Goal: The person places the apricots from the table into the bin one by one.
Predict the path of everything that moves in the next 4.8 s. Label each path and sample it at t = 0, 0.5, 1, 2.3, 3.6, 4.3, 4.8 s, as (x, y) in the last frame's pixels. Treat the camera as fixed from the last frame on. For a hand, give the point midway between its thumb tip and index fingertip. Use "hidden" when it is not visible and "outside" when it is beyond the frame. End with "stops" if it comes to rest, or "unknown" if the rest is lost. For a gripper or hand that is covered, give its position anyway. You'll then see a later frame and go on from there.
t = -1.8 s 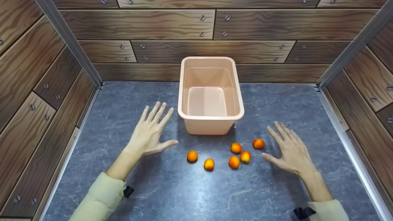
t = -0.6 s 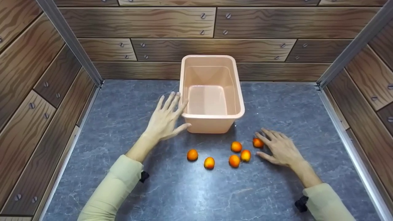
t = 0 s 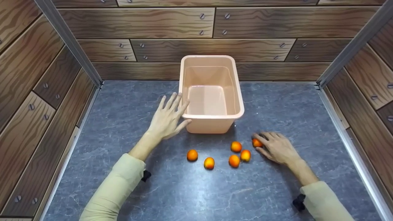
small orange apricot: (257, 143) (256, 143) (258, 141) (254, 120) (231, 105) (226, 101) (217, 89)
right hand: (258, 144) (257, 145) (258, 142) (253, 123) (232, 108) (227, 105) (225, 104)

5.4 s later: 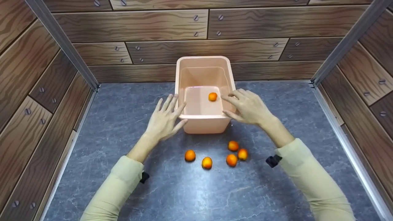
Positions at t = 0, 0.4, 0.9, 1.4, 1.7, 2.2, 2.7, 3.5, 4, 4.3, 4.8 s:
yellow-orange apricot: (243, 155) (243, 155) (243, 155) (243, 155) (243, 155) (243, 155) (242, 154) (244, 152) (244, 147) (241, 143) (235, 139)
right hand: (227, 107) (231, 116) (238, 127) (242, 139) (243, 145) (243, 152) (244, 155) (248, 154) (246, 149) (244, 145) (238, 141)

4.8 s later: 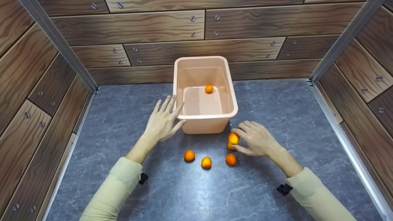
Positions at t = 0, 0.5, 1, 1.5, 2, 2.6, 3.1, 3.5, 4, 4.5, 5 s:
yellow-orange apricot: (233, 139) (229, 132) (226, 126) (223, 117) (218, 109) (216, 102) (214, 101) (213, 101) hidden hidden hidden
right hand: (237, 141) (231, 134) (229, 128) (226, 120) (221, 112) (219, 105) (219, 105) (218, 105) (218, 103) (222, 107) (227, 120)

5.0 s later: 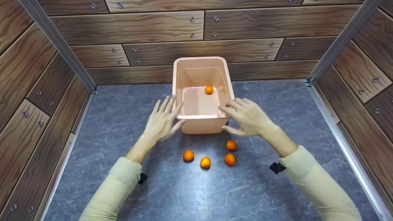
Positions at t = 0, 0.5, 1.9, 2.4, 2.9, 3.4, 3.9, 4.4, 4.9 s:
small orange apricot: (231, 145) (231, 145) (231, 145) (231, 145) (231, 145) (232, 143) (233, 139) (231, 137) (228, 134)
right hand: (225, 120) (228, 131) (234, 147) (233, 148) (233, 148) (234, 146) (234, 142) (232, 140) (229, 138)

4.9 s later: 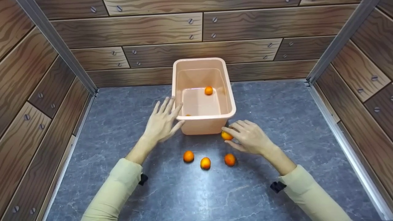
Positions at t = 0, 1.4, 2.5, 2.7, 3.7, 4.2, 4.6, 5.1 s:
small orange apricot: (227, 134) (219, 114) (213, 101) (213, 100) hidden hidden hidden hidden
right hand: (229, 138) (221, 117) (215, 104) (215, 104) (220, 113) (225, 126) (229, 140) (230, 154)

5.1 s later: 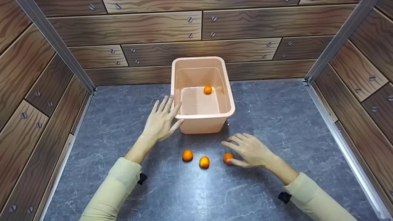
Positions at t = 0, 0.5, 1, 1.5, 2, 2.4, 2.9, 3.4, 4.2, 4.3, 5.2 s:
reddish-orange apricot: (228, 158) (228, 158) (228, 159) (228, 160) (227, 158) (224, 154) (222, 147) (220, 137) (220, 112) (220, 108) (216, 98)
right hand: (229, 153) (229, 161) (230, 162) (230, 162) (229, 161) (226, 157) (223, 151) (222, 141) (221, 116) (220, 113) (217, 103)

